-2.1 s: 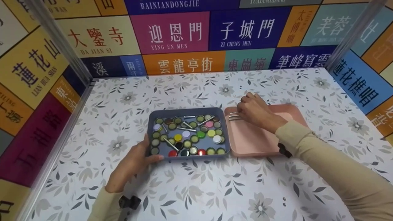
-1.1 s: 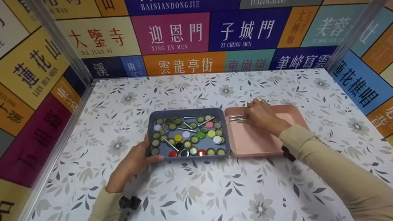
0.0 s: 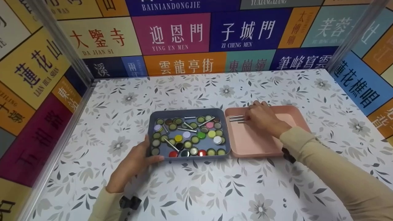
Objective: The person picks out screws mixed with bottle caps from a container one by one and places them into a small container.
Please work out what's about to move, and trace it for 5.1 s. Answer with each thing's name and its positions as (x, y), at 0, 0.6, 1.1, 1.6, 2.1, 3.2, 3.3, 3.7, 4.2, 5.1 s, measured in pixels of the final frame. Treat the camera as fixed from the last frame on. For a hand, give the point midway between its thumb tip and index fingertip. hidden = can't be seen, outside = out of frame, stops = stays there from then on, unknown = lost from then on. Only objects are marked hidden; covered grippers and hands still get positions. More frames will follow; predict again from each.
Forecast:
right hand: (249, 118) (247, 116) (239, 114) (232, 116) (223, 121) (202, 137) (200, 138) (194, 141) (189, 143) (181, 146)

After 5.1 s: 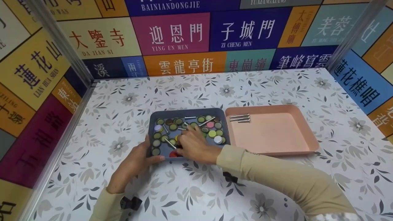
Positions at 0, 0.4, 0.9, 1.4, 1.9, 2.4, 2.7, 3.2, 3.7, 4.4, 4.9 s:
long silver screw: (171, 145) (171, 145) (171, 145) (170, 145) (171, 144) (173, 142) (176, 138) (183, 135) (191, 132) (202, 129) (211, 128)
right hand: (182, 146) (182, 146) (181, 147) (181, 148) (186, 146) (187, 140) (189, 135) (200, 129) (206, 124) (218, 121) (223, 122)

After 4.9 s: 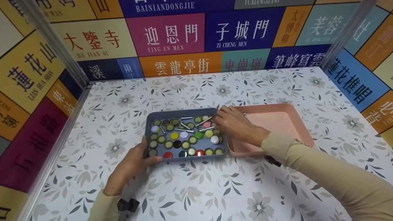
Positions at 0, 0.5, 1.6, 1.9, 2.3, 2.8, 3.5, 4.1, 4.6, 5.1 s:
long silver screw: (208, 128) (215, 126) (231, 121) (234, 120) (235, 122) stops
right hand: (219, 122) (226, 119) (243, 115) (246, 115) (248, 116) (249, 118) (248, 119) (246, 119) (245, 118) (242, 116)

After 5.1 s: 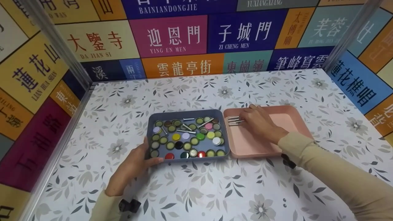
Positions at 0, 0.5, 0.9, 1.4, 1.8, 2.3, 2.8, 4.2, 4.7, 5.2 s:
right hand: (244, 118) (239, 117) (231, 115) (227, 113) (220, 117) (217, 118) (211, 119) stops

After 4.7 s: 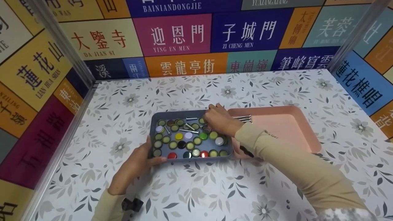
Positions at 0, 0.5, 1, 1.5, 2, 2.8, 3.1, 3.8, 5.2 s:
long silver screw: (206, 125) (206, 124) (205, 123) (207, 121) (214, 118) (225, 116) (230, 116) (237, 119) (238, 122)
right hand: (213, 122) (213, 120) (211, 119) (213, 119) (221, 117) (233, 114) (236, 113) (245, 117) (245, 123)

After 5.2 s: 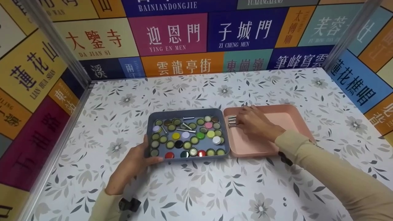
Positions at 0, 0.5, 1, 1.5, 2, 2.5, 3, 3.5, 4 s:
right hand: (241, 122) (241, 122) (236, 120) (231, 117) (226, 117) (215, 119) (208, 121) (200, 126) (198, 129)

